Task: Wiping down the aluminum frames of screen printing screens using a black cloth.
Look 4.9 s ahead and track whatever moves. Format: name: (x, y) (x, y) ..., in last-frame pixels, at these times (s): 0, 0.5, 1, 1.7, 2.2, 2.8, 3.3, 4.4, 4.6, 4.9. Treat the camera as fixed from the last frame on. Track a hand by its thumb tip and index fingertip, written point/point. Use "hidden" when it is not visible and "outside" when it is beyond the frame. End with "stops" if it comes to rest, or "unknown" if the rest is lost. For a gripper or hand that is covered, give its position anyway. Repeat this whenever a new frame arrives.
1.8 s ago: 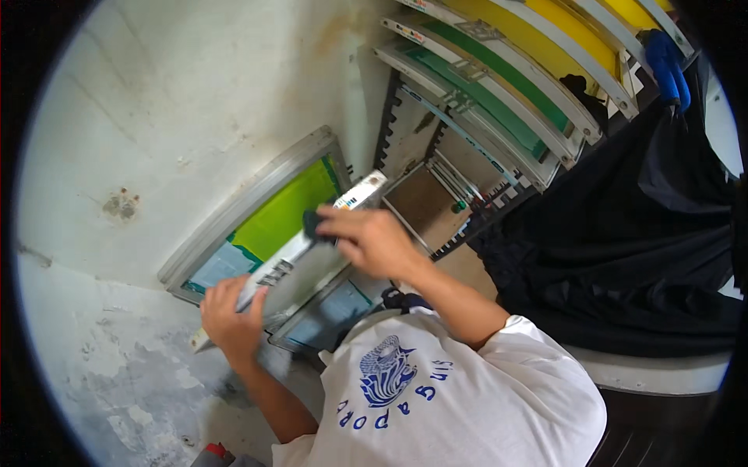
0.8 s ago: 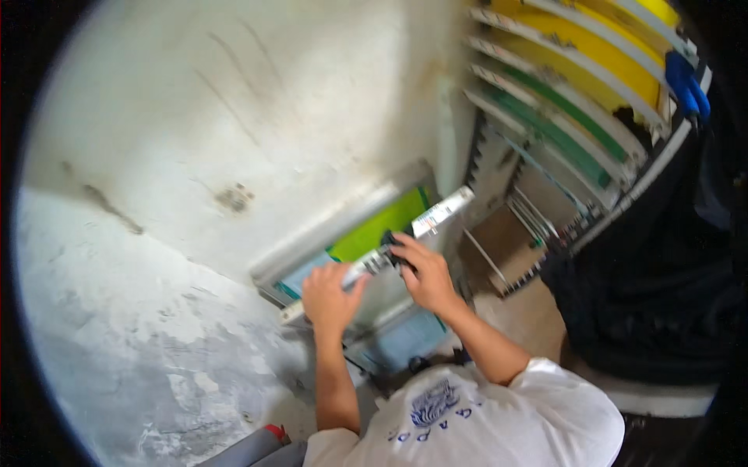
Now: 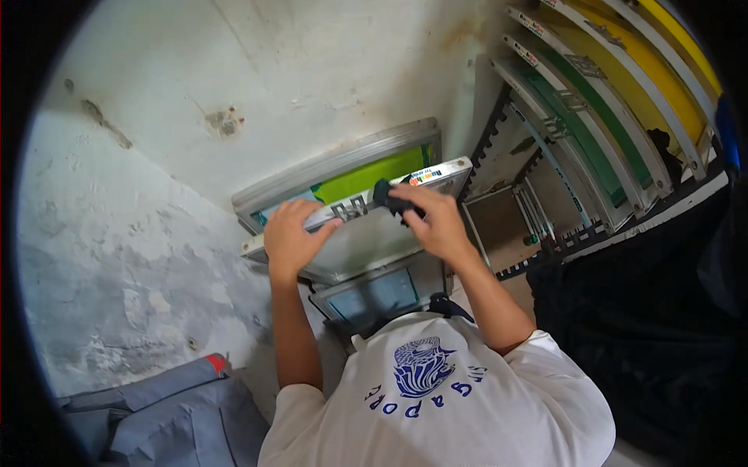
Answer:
black cloth: (393, 200) (369, 211) (444, 168) (413, 196) (458, 180) (428, 162) (425, 164) (453, 168) (405, 183) (460, 168)
aluminum printing screen with pale mesh: (360, 236) (354, 243) (372, 234) (361, 231) (367, 231) (356, 227) (361, 230) (374, 230) stops
left hand: (338, 224)/(320, 211) (328, 224)/(310, 218) (326, 225)/(308, 219) (335, 208)/(314, 205) (343, 209)/(319, 206) (318, 218)/(300, 215) (312, 225)/(294, 220) (347, 225)/(324, 220) stops
right hand: (408, 212)/(397, 191) (382, 229)/(367, 204) (445, 177)/(447, 159) (407, 199)/(420, 188) (459, 180)/(468, 170) (434, 175)/(433, 159) (429, 169)/(425, 161) (449, 178)/(443, 168) (413, 194)/(411, 184) (459, 175)/(455, 166)

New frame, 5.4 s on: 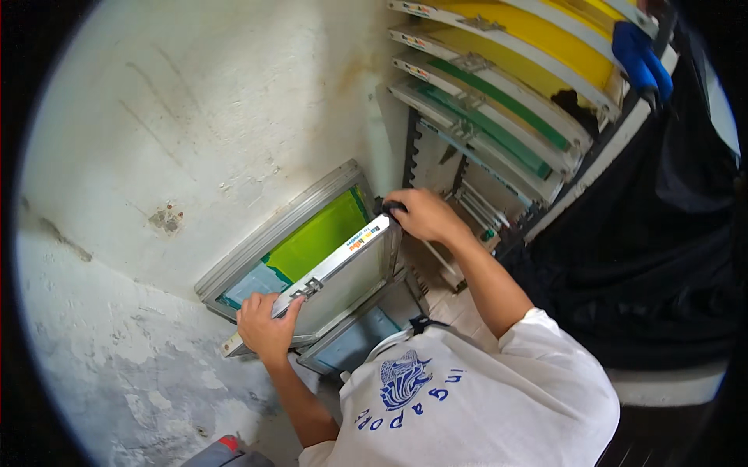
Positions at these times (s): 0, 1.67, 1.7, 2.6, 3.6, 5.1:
black cloth: (392, 209) (390, 204) (398, 200) (368, 219) (374, 213) (354, 217)
left hand: (300, 300)/(277, 299) (306, 287)/(286, 285) (306, 286)/(287, 285) (288, 305)/(270, 303) (276, 309)/(258, 305) (305, 283)/(284, 284)
right hand: (394, 212)/(386, 205) (399, 228)/(383, 205) (409, 218)/(394, 195) (380, 225)/(366, 215) (389, 226)/(374, 204) (381, 242)/(358, 217)

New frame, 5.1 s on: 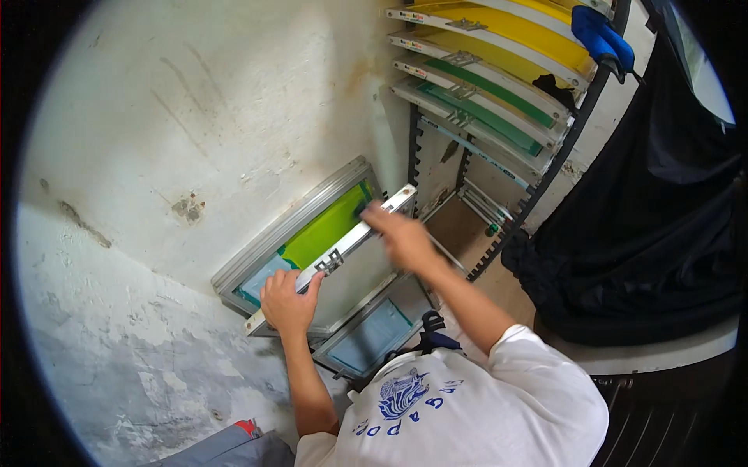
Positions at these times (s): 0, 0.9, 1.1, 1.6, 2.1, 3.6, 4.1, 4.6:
black cloth: (363, 212) (332, 245) (375, 209) (382, 181) (346, 257) (263, 273) (313, 267) (264, 300)
aluminum printing screen with pale mesh: (344, 277) (337, 283) (333, 287) (335, 292) (335, 301) (334, 285) stops
left hand: (319, 277)/(299, 279) (305, 286)/(285, 287) (300, 295)/(280, 294) (270, 294)/(267, 307) (272, 293)/(269, 316) (248, 271)/(250, 263) (318, 277)/(303, 257) (261, 316)/(255, 290)
right hand: (390, 236)/(367, 213) (357, 265)/(332, 245) (397, 219)/(373, 204) (397, 192)/(382, 180) (361, 275)/(343, 249) (298, 215)/(299, 214) (306, 203)/(311, 205) (305, 190)/(310, 201)

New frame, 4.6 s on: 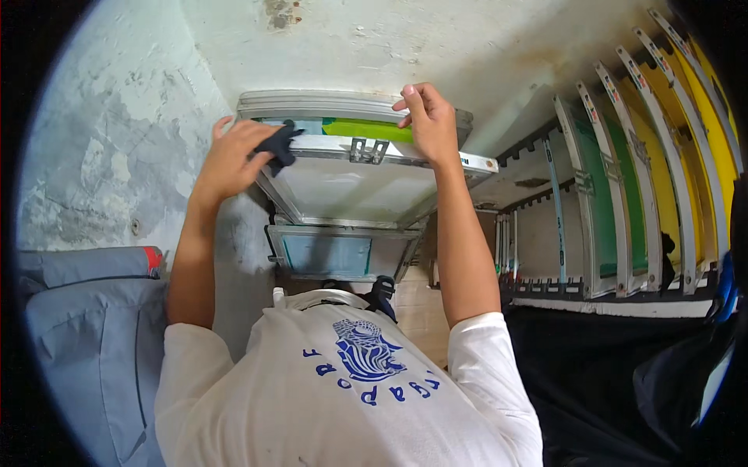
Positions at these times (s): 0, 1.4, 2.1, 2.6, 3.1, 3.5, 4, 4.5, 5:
black cloth: (279, 145) (179, 156) (258, 136) (336, 134) (395, 122) (404, 126) (466, 137) (470, 145) (478, 151)
aluminum printing screen with pale mesh: (356, 184) (331, 181) (340, 184) (354, 185) (369, 178) (362, 172) (367, 171) (370, 172) (373, 174)
left hand: (265, 156)/(279, 129) (180, 165)/(184, 157) (250, 148)/(258, 135) (330, 150)/(340, 122) (355, 137)/(366, 110) (344, 126)/(356, 119) (351, 128)/(359, 120) (354, 130)/(362, 123) (355, 133)/(366, 127)
right hand: (406, 87)/(400, 99) (322, 95)/(331, 109) (332, 108)/(340, 119) (353, 131)/(347, 124) (405, 130)/(410, 125) (421, 143)/(415, 114) (473, 158)/(478, 136) (474, 163)/(475, 136) (484, 176)/(486, 146)

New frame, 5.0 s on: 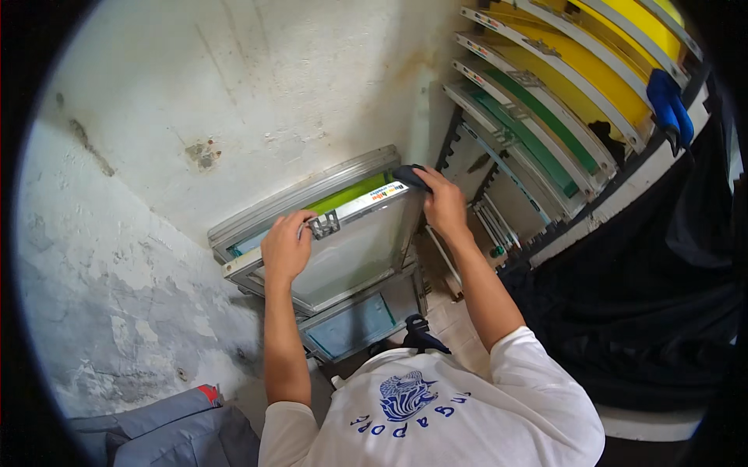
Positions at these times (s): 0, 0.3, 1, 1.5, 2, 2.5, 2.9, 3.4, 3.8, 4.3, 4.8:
black cloth: (411, 177) (341, 211) (384, 196) (361, 205) (351, 217) (370, 206) (412, 188) (407, 183) (396, 186) (392, 181) (432, 173)
aluminum printing screen with pale mesh: (339, 250) (331, 255) (323, 265) (313, 272) (312, 269) (323, 265) (338, 263) (340, 256) (345, 252) (348, 250) (353, 250)
left hand: (305, 226)/(311, 216) (297, 229)/(304, 217) (280, 238)/(279, 230) (262, 240)/(260, 247) (265, 236)/(256, 250) (282, 223)/(271, 239) (305, 222)/(300, 235) (301, 216)/(295, 226) (313, 217)/(309, 224) (321, 211)/(311, 220) (331, 210)/(322, 221)
right hand: (429, 194)/(414, 169) (367, 228)/(344, 206) (404, 207)/(387, 185) (389, 215)/(365, 193) (373, 232)/(350, 207) (387, 220)/(369, 194) (429, 200)/(416, 173) (417, 200)/(405, 176) (419, 196)/(401, 176) (415, 188)/(400, 176) (452, 189)/(442, 164)

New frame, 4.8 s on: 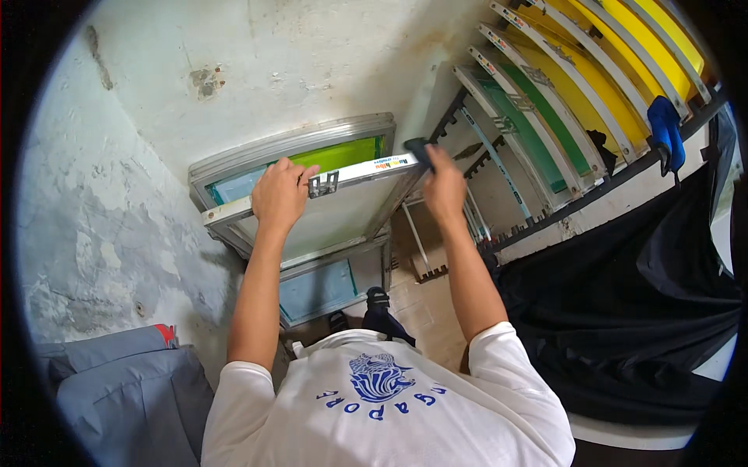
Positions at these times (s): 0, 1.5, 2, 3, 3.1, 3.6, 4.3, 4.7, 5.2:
black cloth: (420, 153) (354, 193) (334, 205) (330, 175) (327, 178) (362, 174) (348, 195) (314, 183) (367, 153)
aluminum printing screen with pale mesh: (327, 212) (288, 223) (277, 226) (270, 224) (269, 224) (264, 221) (269, 228) (258, 219) (286, 201)
left hand: (314, 169)/(302, 179) (252, 182)/(243, 196) (236, 193)/(226, 205) (226, 190)/(216, 202) (227, 189)/(217, 201) (212, 192)/(201, 206) (216, 196)/(208, 209) (204, 185)/(200, 189) (250, 159)/(248, 158)
right hand: (436, 172)/(430, 146) (356, 185)/(357, 190) (340, 197)/(338, 203) (324, 188)/(332, 166) (324, 188)/(330, 166) (356, 184)/(361, 171) (344, 195)/(359, 181) (310, 184)/(322, 178) (362, 156)/(377, 148)

